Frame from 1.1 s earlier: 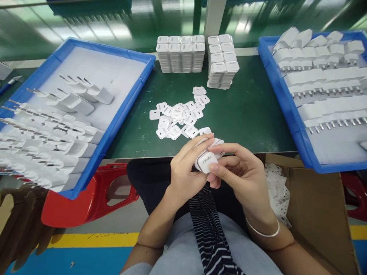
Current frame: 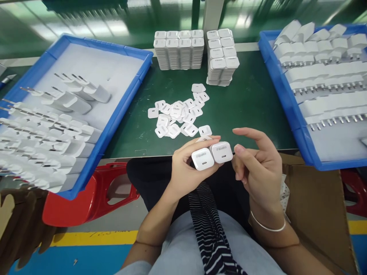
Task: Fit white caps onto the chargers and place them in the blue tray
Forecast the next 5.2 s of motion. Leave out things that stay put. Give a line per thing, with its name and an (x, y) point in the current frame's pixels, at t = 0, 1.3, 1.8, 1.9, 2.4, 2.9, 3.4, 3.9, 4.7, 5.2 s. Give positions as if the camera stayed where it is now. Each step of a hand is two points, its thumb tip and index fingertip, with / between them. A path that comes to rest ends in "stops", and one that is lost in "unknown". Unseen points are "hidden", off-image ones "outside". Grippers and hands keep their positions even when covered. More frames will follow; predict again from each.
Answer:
pair of white chargers: (212, 156) hidden hidden hidden hidden (100, 71) stops
pair of white chargers: hidden hidden outside outside outside (257, 139) (225, 147) (219, 149) (226, 169) (239, 165)
white charger cap: hidden hidden hidden hidden hidden hidden hidden hidden (222, 143) (237, 130)
right hand: (235, 147)/(232, 132) (226, 128)/(222, 118) outside outside (363, 133)/outside (227, 150)/(262, 129) (213, 161)/(242, 141) (228, 157)/(232, 145) (234, 160)/(219, 142) (242, 132)/(239, 134)

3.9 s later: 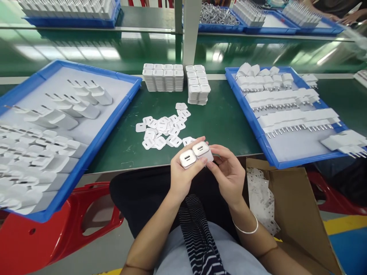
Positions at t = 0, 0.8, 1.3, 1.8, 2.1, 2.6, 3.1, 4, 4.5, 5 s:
pair of white chargers: (195, 155) (201, 170) (211, 167) (212, 157) (212, 161) (213, 162) (216, 161) (183, 168) (168, 169) (175, 167)
white charger cap: hidden (201, 151) (212, 140) (226, 153) (219, 158) (220, 158) (221, 158) (190, 165) (179, 163) (192, 158)
white charger cap: (188, 141) (188, 141) (188, 141) (188, 141) (188, 141) (188, 141) (188, 141) (188, 141) (201, 160) (204, 169)
left hand: (208, 158)/(204, 139) (211, 187)/(212, 159) (219, 174)/(219, 153) (219, 163)/(223, 142) (218, 166)/(225, 147) (219, 167)/(224, 149) (221, 167)/(229, 150) (198, 178)/(193, 154) (188, 175)/(180, 155) (198, 168)/(196, 149)
right hand: (208, 163)/(209, 153) (210, 164)/(199, 151) (215, 141)/(214, 144) (230, 156)/(226, 146) (223, 156)/(218, 150) (223, 157)/(219, 149) (223, 157)/(224, 146) (198, 147)/(197, 139) (206, 163)/(198, 161) (202, 171)/(202, 160)

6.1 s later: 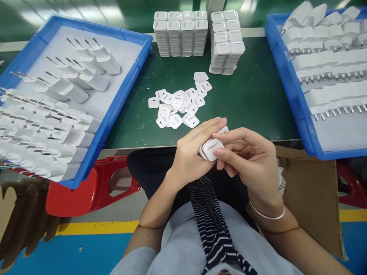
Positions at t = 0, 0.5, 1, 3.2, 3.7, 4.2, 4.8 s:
pair of white chargers: (214, 145) (213, 146) (208, 147) hidden hidden (113, 45) (113, 45)
pair of white chargers: hidden hidden hidden outside (314, 115) (208, 123) (148, 160)
white charger cap: (223, 131) (223, 136) (219, 139) hidden hidden hidden hidden
right hand: (213, 151)/(212, 138) (208, 152)/(222, 136) (208, 147)/(218, 137) outside (293, 122)/(363, 98) (207, 149)/(228, 123) (175, 107)/(177, 98)

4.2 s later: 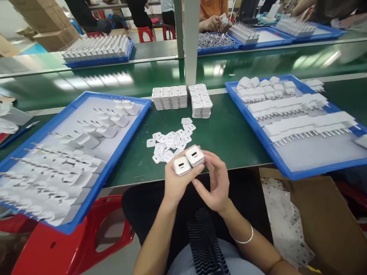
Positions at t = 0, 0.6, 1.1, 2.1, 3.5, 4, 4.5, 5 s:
pair of white chargers: (189, 161) (157, 189) (157, 184) (158, 183) (191, 160) (196, 160) (199, 166) (202, 171)
white charger cap: hidden hidden hidden hidden (209, 147) (219, 147) (224, 159) (216, 155)
small bunch of white caps: hidden hidden hidden (169, 141) (200, 143) (198, 143) (196, 147) (207, 153)
left hand: (204, 167)/(193, 144) (173, 195)/(160, 167) (172, 189)/(162, 166) (173, 188)/(164, 166) (205, 165)/(198, 150) (212, 166)/(204, 150) (210, 170)/(204, 154) (218, 186)/(212, 165)
right hand: (196, 180)/(206, 158) (171, 145)/(172, 138) (174, 147)/(172, 138) (174, 149)/(169, 143) (207, 147)/(203, 141) (219, 148)/(219, 149) (225, 160)/(228, 156) (218, 153)/(214, 156)

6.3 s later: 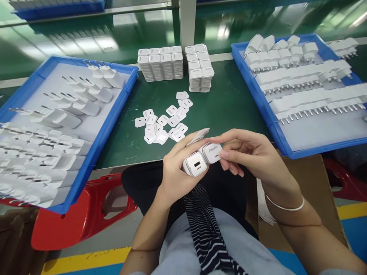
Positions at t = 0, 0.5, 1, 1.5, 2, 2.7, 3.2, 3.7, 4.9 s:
pair of white chargers: (202, 160) (202, 160) (203, 161) (202, 160) (193, 158) (192, 156) (192, 160) (193, 160) (195, 162)
white charger cap: (213, 153) (211, 153) (211, 154) (210, 153) (203, 155) (201, 153) hidden hidden hidden
white charger cap: hidden hidden hidden hidden hidden (218, 130) (192, 161) (190, 163) (192, 165)
small bunch of white caps: (198, 136) (198, 137) (200, 139) (200, 139) (196, 135) (191, 138) (194, 139) (193, 141) hidden
left hand: (210, 163)/(213, 139) (211, 164)/(212, 142) (208, 162)/(212, 144) (210, 162)/(213, 144) (210, 170)/(207, 146) (206, 165)/(205, 144) (209, 168)/(208, 162) (209, 166)/(207, 167) (208, 165)/(210, 156)
right hand: (218, 152)/(208, 144) (215, 153)/(208, 146) (212, 159)/(228, 144) (211, 158)/(227, 145) (208, 147)/(209, 139) (218, 135)/(214, 131) (196, 161)/(194, 161) (193, 163)/(189, 164) (196, 163)/(193, 152)

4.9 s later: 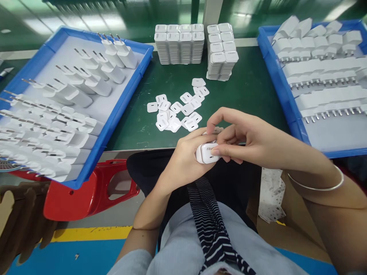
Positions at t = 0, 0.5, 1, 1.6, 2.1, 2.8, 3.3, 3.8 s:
pair of white chargers: (209, 151) (211, 152) (214, 148) (214, 143) (218, 146) (220, 150) (215, 149) (211, 145)
white charger cap: (210, 153) (211, 154) (208, 150) (205, 147) (207, 151) (213, 154) (207, 153) (201, 149)
small bunch of white caps: hidden hidden (215, 128) (212, 123) (217, 124) (221, 127) (214, 127) (210, 123)
left hand: (223, 155)/(227, 146) (224, 154)/(227, 152) (227, 156)/(229, 137) (229, 150)/(230, 129) (238, 167)/(236, 132) (233, 151)/(240, 134) (225, 148)/(231, 132) (227, 152)/(226, 129)
right hand: (214, 152)/(212, 139) (213, 152)/(213, 141) (217, 150)/(216, 133) (213, 160)/(209, 137) (213, 159)/(198, 151) (221, 154)/(212, 133) (214, 155)/(211, 131) (232, 140)/(226, 123)

